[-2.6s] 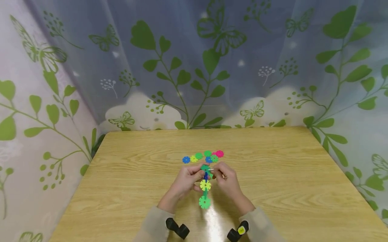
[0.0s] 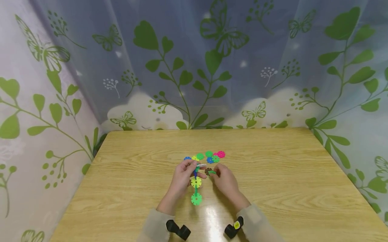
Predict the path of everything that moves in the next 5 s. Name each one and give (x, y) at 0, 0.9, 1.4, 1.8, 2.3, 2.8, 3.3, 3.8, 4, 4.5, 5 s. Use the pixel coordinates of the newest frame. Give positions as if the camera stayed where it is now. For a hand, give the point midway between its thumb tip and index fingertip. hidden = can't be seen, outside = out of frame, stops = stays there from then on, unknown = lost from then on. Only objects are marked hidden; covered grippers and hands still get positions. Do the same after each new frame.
green snowflake disc: (212, 173) (212, 164) (211, 166) (212, 168) (210, 169) (210, 171) (209, 169) (205, 166) stops
left hand: (198, 161) (200, 161) (203, 161) (203, 162) (205, 165) (205, 166) (206, 164) (202, 162) stops
right hand: (211, 170) (211, 161) (211, 163) (210, 163) (210, 164) (209, 167) (209, 165) (212, 163) (211, 164) (208, 165) (207, 169)

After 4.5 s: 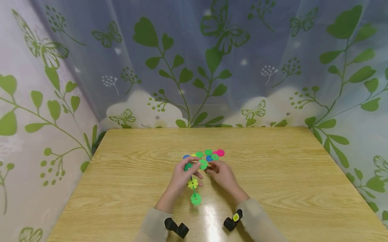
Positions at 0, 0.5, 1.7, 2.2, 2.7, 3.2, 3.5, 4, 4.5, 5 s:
brown snowflake disc: (208, 170) (208, 170) (211, 163) (211, 165) (213, 163) (212, 163) (212, 162) (210, 163) stops
right hand: (207, 164) (206, 168) (212, 161) (211, 162) (213, 163) (214, 161) (217, 159) (219, 154) (219, 151) (214, 154)

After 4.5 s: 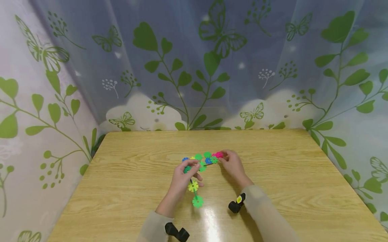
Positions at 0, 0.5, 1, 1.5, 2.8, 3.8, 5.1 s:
green snowflake disc: (202, 166) (202, 167) (201, 167) (200, 165) (202, 167) hidden (198, 182)
green snowflake disc: (215, 160) (214, 159) (214, 162) (213, 162) (213, 162) (213, 165) (202, 166)
left hand: (200, 161) (200, 162) (199, 161) (198, 160) (202, 162) (207, 168) (204, 162)

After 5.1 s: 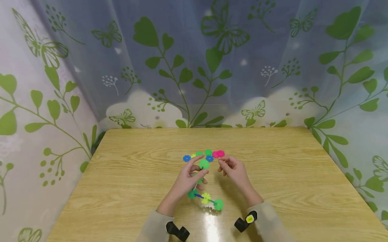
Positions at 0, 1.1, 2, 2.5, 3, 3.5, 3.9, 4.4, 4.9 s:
pinkish-red snowflake disc: (221, 154) (221, 154) (219, 157) (214, 163) (211, 164) stops
right hand: (218, 159) (221, 149) (218, 154) (213, 161) (211, 163) (208, 164) (210, 165) stops

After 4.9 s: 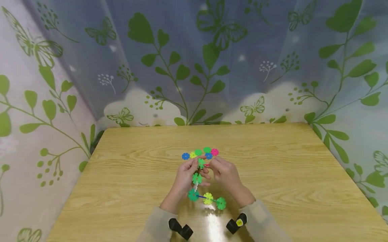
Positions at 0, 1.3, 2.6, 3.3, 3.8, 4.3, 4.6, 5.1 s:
brown snowflake disc: hidden (199, 169) (191, 168) (191, 169) (191, 169) (191, 168) (191, 167) hidden
green snowflake disc: (201, 163) (201, 161) (193, 160) (192, 161) (192, 161) (192, 160) (191, 160) (189, 162)
pinkish-red snowflake disc: (207, 165) (209, 162) (201, 162) stops
pink snowflake disc: (215, 152) (215, 152) (215, 152) (216, 152) (215, 155) (209, 157) (204, 159) (204, 162)
left hand: (202, 156) (202, 153) (192, 155) (192, 153) (192, 153) (192, 152) (191, 152) (197, 155)
right hand: (210, 164) (208, 161) (214, 150) (214, 150) (216, 151) (210, 153) (207, 155) (206, 158)

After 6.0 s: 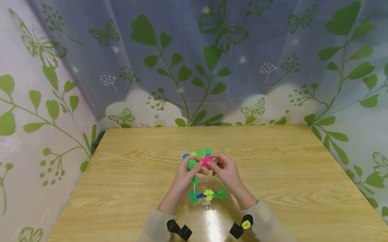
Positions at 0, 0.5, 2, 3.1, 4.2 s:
green snowflake disc: (192, 164) (188, 165) (182, 164) stops
pink snowflake disc: (207, 162) (204, 164) (198, 163) stops
green snowflake disc: (208, 151) (208, 151) (208, 151) (211, 151) (211, 159)
right hand: (207, 159) (209, 159) (210, 147) (209, 149) (212, 157)

